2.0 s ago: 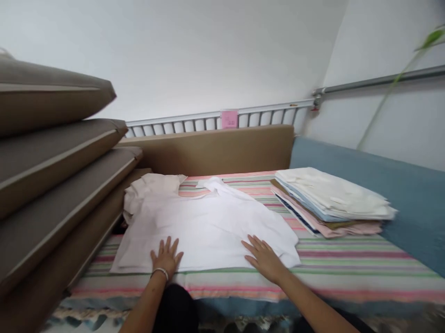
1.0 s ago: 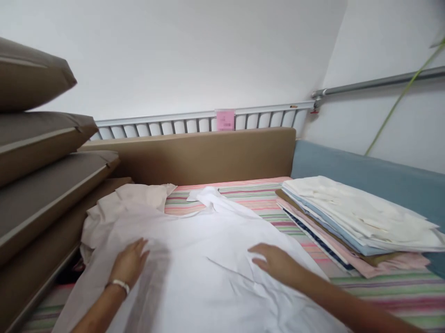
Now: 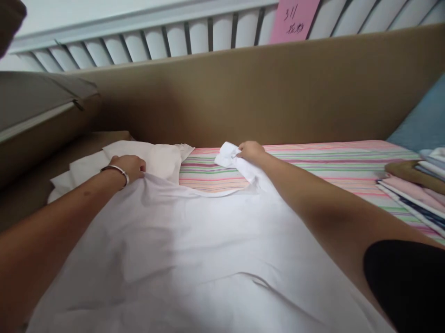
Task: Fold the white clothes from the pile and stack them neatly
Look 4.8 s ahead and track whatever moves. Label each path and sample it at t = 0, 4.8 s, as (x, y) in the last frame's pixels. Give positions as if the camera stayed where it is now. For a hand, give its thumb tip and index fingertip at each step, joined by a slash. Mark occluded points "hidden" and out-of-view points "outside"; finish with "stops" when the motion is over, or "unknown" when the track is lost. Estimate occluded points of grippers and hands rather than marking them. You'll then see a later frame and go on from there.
white collared shirt: (202, 259) (235, 305)
left hand: (143, 172)/(141, 172) outside
right hand: (236, 157)/(238, 152) outside/(439, 291)

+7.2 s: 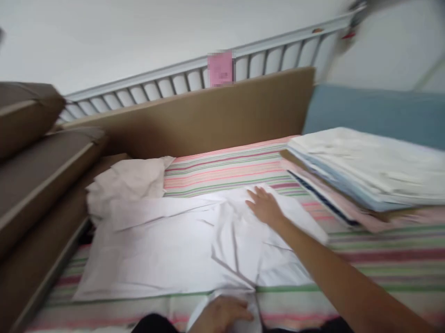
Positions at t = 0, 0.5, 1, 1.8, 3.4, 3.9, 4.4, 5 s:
white collared shirt: (205, 242) (211, 246) (214, 247) (214, 245) (203, 242) (209, 237) (212, 237) (217, 241)
left hand: outside/(245, 307) (190, 218)/(192, 209) (196, 205)/(193, 197) (143, 207)/(141, 199) (205, 312)/(207, 299) outside (116, 300)/(134, 280) (155, 237)/(143, 224)

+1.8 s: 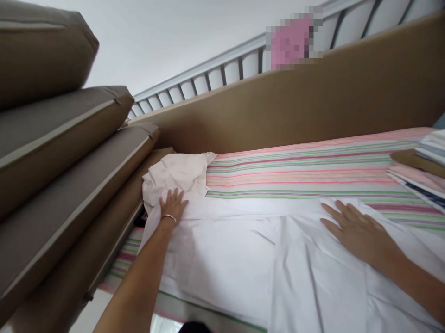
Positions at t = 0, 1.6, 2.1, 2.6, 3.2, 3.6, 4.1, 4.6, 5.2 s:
white collared shirt: (268, 264) (251, 255) (262, 253) (275, 258) (270, 259) (272, 258) (249, 253) (250, 262) (259, 256)
left hand: (187, 201)/(184, 192) outside outside (171, 305)/(187, 286) (206, 241)/(192, 221) (227, 247)/(218, 235) (198, 225)/(194, 228) (156, 235)/(154, 233) (167, 220)/(168, 221)
right hand: (323, 221)/(323, 205) (324, 217)/(324, 203) (324, 218)/(323, 203) (324, 218)/(324, 203) (323, 217)/(324, 203) (324, 217)/(324, 203) (333, 212)/(328, 201) (341, 239)/(331, 238) (310, 207)/(303, 207)

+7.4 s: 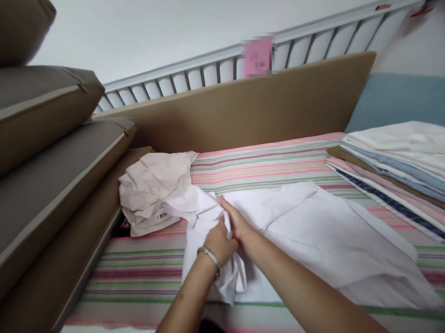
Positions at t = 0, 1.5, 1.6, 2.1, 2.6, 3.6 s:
white collared shirt: (292, 242) (265, 246) (266, 246) (268, 243) (270, 243) (269, 251)
left hand: (231, 242)/(228, 216) (236, 247)/(231, 228) (235, 244)/(230, 228) (242, 248)/(239, 230) (241, 250)/(239, 232) (247, 249)/(248, 243)

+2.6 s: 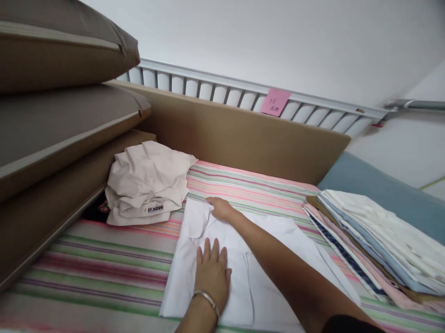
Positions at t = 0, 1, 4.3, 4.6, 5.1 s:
white collared shirt: (254, 266) (256, 274) (219, 263) stops
left hand: (227, 267)/(226, 248) (238, 267)/(237, 261) unknown
right hand: (216, 210)/(206, 198) (208, 233)/(209, 229) (220, 252)/(215, 235) (241, 274)/(238, 252) (240, 243)/(235, 233)

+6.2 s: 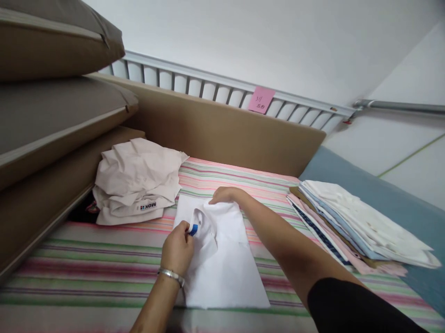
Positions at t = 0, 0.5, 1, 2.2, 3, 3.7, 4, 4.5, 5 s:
white collared shirt: (219, 252) (215, 255) (214, 257) (216, 250) (217, 256) (210, 251) (213, 255) (228, 251) (263, 263)
left hand: (187, 235)/(191, 234) (174, 233)/(177, 228) (177, 227)/(178, 227) (187, 231)/(187, 231) (174, 235)/(177, 231) (172, 235)/(162, 232) (178, 254)/(170, 259) (190, 228)/(187, 229) (208, 255)/(202, 252)
right hand: (211, 204)/(215, 202) (200, 201)/(204, 201) (198, 195)/(198, 199) (206, 186)/(206, 188) (195, 199)/(196, 199) (255, 221)/(253, 222) (233, 205)/(234, 207) (264, 214)/(265, 214) (321, 261)/(312, 264)

